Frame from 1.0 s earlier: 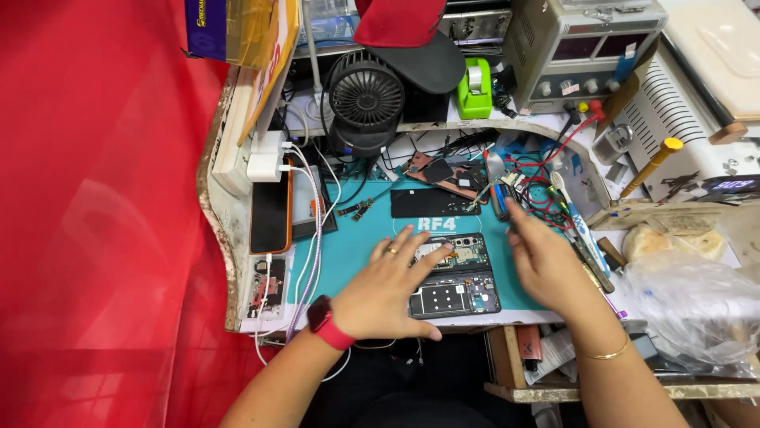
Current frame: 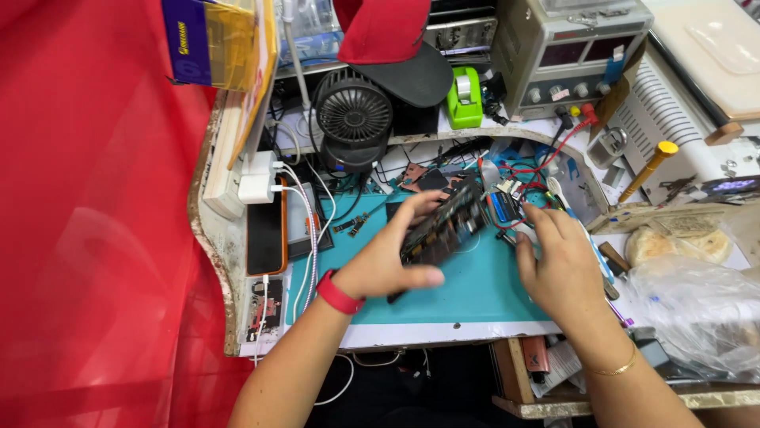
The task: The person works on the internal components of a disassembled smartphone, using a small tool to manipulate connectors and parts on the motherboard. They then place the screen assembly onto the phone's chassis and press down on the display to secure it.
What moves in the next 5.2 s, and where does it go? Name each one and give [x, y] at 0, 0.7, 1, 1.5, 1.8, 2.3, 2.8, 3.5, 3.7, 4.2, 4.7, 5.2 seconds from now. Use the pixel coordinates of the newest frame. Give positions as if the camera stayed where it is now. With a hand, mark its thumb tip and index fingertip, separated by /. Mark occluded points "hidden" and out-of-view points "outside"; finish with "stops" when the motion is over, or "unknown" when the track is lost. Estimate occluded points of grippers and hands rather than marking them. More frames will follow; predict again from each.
black foldable smartphone: [443, 226] [431, 219] [438, 233] [411, 211] [412, 207] [419, 214] [426, 221] [425, 224] [427, 225] [425, 222] [428, 225] [436, 231]
left hand: [446, 284]/[441, 189] [387, 216]/[432, 211] [401, 225]/[448, 222] [360, 206]/[431, 191] [360, 204]/[435, 184] [370, 213]/[422, 194] [382, 223]/[431, 208] [387, 228]/[432, 214] [389, 230]/[435, 212] [388, 226]/[434, 206] [389, 223]/[446, 205] [413, 256]/[450, 205]
right hand: [523, 234]/[524, 205] [398, 311]/[392, 256] [450, 246]/[463, 193] [414, 290]/[407, 249] [424, 273]/[470, 205] [423, 289]/[423, 230] [416, 303]/[411, 245] [422, 297]/[444, 243] [414, 300]/[420, 239] [450, 256]/[461, 198] [443, 255]/[461, 194] [421, 297]/[436, 231]

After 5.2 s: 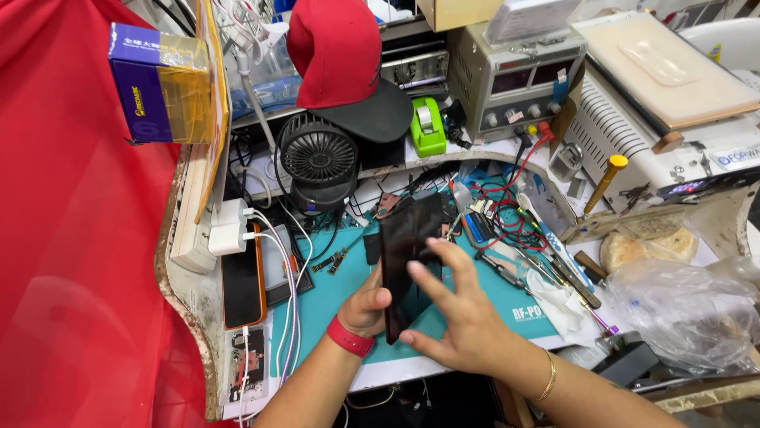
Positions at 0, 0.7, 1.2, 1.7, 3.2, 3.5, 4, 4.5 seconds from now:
black foldable smartphone: [411, 265] [411, 265] [402, 260] [401, 259] [392, 247] stops
left hand: [389, 295]/[422, 236] [387, 288]/[422, 243] [364, 272]/[419, 242] [364, 268]/[416, 240] [340, 241]/[396, 221] [344, 241]/[403, 225] [349, 249]/[397, 230] [349, 249]/[396, 230]
right hand: [403, 334]/[410, 267] [402, 333]/[407, 268] [413, 317]/[415, 252] [413, 301]/[419, 239] [408, 306]/[401, 265] [408, 309]/[430, 226] [404, 332]/[399, 275] [403, 330]/[396, 275]

